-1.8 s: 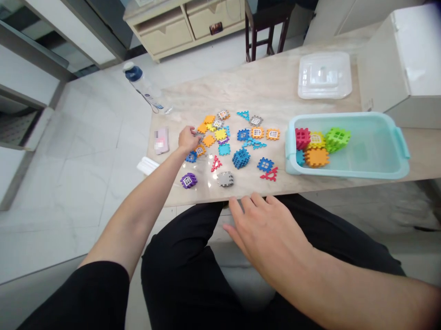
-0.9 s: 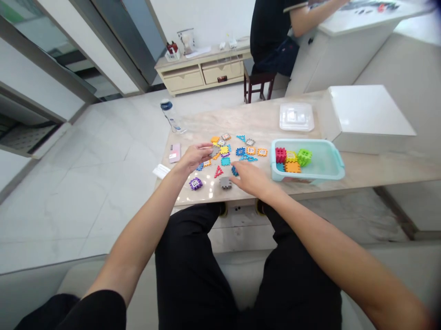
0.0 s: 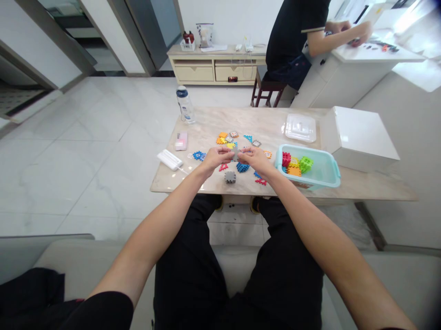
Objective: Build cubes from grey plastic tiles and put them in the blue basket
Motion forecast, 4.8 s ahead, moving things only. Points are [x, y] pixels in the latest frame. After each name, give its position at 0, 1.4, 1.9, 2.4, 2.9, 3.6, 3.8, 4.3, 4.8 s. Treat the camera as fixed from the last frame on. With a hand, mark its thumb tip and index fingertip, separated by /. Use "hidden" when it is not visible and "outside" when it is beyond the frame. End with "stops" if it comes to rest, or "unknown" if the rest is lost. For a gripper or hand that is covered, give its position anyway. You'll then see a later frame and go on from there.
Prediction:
plain grey plastic tile: [236, 154] [230, 174] stops
left hand: [237, 154]/[233, 155] [215, 152]/[216, 153] [214, 154]/[215, 153] [214, 154]/[216, 154] [215, 155]/[217, 155] [215, 156]/[217, 156] [215, 156]/[217, 156] [215, 156]/[217, 156] [218, 160]/[221, 159]
right hand: [237, 154]/[239, 153] [230, 182]/[232, 174] [231, 183]/[232, 174] [230, 181]/[232, 174] [233, 180]/[234, 171] [234, 182]/[235, 173] [233, 181]/[235, 172] [233, 181]/[235, 173] [233, 178]/[235, 171]

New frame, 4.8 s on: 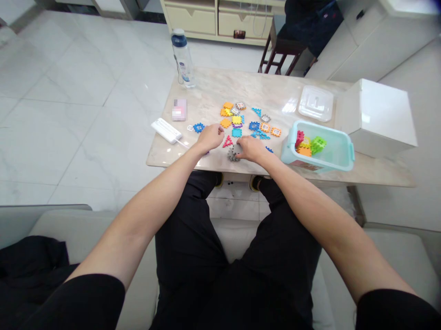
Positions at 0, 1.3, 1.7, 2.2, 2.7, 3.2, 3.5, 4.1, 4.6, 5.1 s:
plain grey plastic tile: [236, 149] [248, 139] [248, 140] [249, 140] [249, 140] [249, 141] [249, 141] [250, 141] [235, 151] [234, 152]
left hand: [222, 135]/[224, 133] [235, 159]/[235, 149] [236, 159]/[235, 151] [235, 159]/[234, 151] [236, 159]/[233, 153] [235, 159]/[233, 152] [235, 160]/[233, 151] [233, 162]/[234, 141] [223, 135]/[218, 128] [221, 133]/[217, 130]
right hand: [237, 155]/[239, 148] [247, 146]/[251, 138] [248, 146]/[252, 138] [247, 146]/[252, 138] [248, 147]/[253, 139] [248, 146]/[253, 139] [248, 148]/[253, 139] [249, 148]/[254, 140] [235, 158]/[238, 149] [233, 159]/[237, 150]

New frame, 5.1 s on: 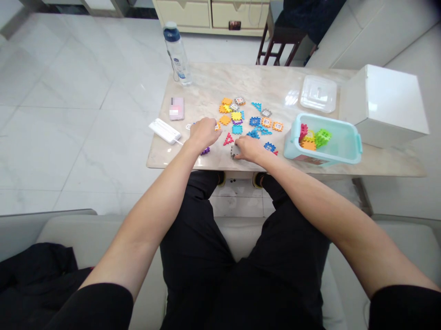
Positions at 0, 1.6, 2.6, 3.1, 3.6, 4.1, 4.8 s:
grey tile with white window: [234, 107] [234, 107] [234, 107] [234, 107] [232, 102] [234, 110] [236, 141]
left hand: [221, 131]/[217, 128] [231, 160]/[227, 156] [229, 136]/[224, 139] [231, 111]/[228, 115] [230, 109]/[231, 104] [235, 117]/[234, 109] [239, 151]/[242, 137]

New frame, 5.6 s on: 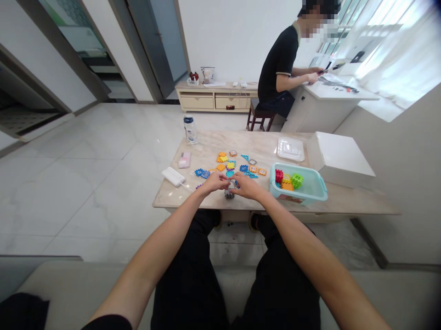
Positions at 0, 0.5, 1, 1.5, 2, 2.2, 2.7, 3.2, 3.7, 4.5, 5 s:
left hand: [230, 184]/[230, 183] [230, 184]/[230, 181] [227, 180]/[225, 181] [226, 180]/[225, 179] [220, 178]/[220, 177] [221, 178]/[221, 178] [221, 178]/[220, 179] [220, 178]/[221, 181] [224, 199]/[222, 194] stops
right hand: [231, 192]/[229, 181] [230, 191]/[230, 183] [233, 191]/[235, 184] [235, 190]/[236, 184] [231, 194]/[231, 188] [230, 196]/[230, 189] [230, 197]/[229, 187] [230, 198]/[230, 189] [238, 202]/[240, 194] [238, 204]/[237, 197] [239, 204]/[236, 197]

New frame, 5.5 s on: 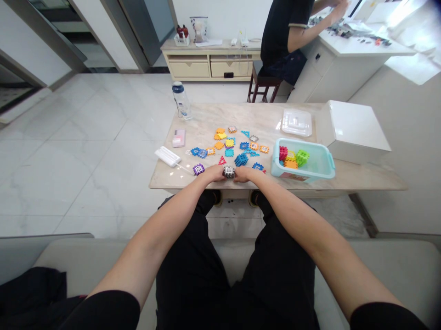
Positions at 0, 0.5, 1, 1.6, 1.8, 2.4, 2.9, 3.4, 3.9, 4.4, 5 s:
grey tile with white window: [232, 129] [232, 129] [232, 129] [232, 129] [232, 129] [232, 129] [232, 129] [232, 129] [235, 127] [228, 169] [228, 171]
left hand: [225, 180]/[223, 176] [226, 179]/[224, 176] [225, 180]/[225, 177] [218, 180]/[217, 177] [216, 167]/[213, 168] [227, 178]/[222, 175] [224, 171]/[221, 169] [208, 158]/[208, 157] [209, 159]/[207, 156] [212, 160]/[210, 160] [209, 160]/[207, 162]
right hand: [233, 182]/[233, 176] [232, 180]/[234, 177] [231, 180]/[233, 176] [235, 181]/[235, 176] [239, 177]/[242, 176] [235, 168]/[237, 168] [243, 149]/[243, 148] [229, 129]/[234, 127] [232, 128]/[234, 123] [228, 174]/[225, 167] [227, 175]/[226, 170]

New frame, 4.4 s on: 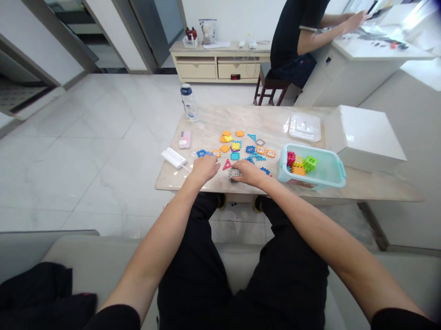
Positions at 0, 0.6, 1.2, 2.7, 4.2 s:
left hand: [219, 163]/[216, 163] [216, 163]/[213, 165] [217, 165]/[214, 165] [230, 186]/[230, 181] [234, 183]/[231, 180]
right hand: [234, 178]/[231, 171] [233, 179]/[232, 173] [234, 179]/[233, 171] [241, 187]/[241, 182] [237, 184]/[240, 181]

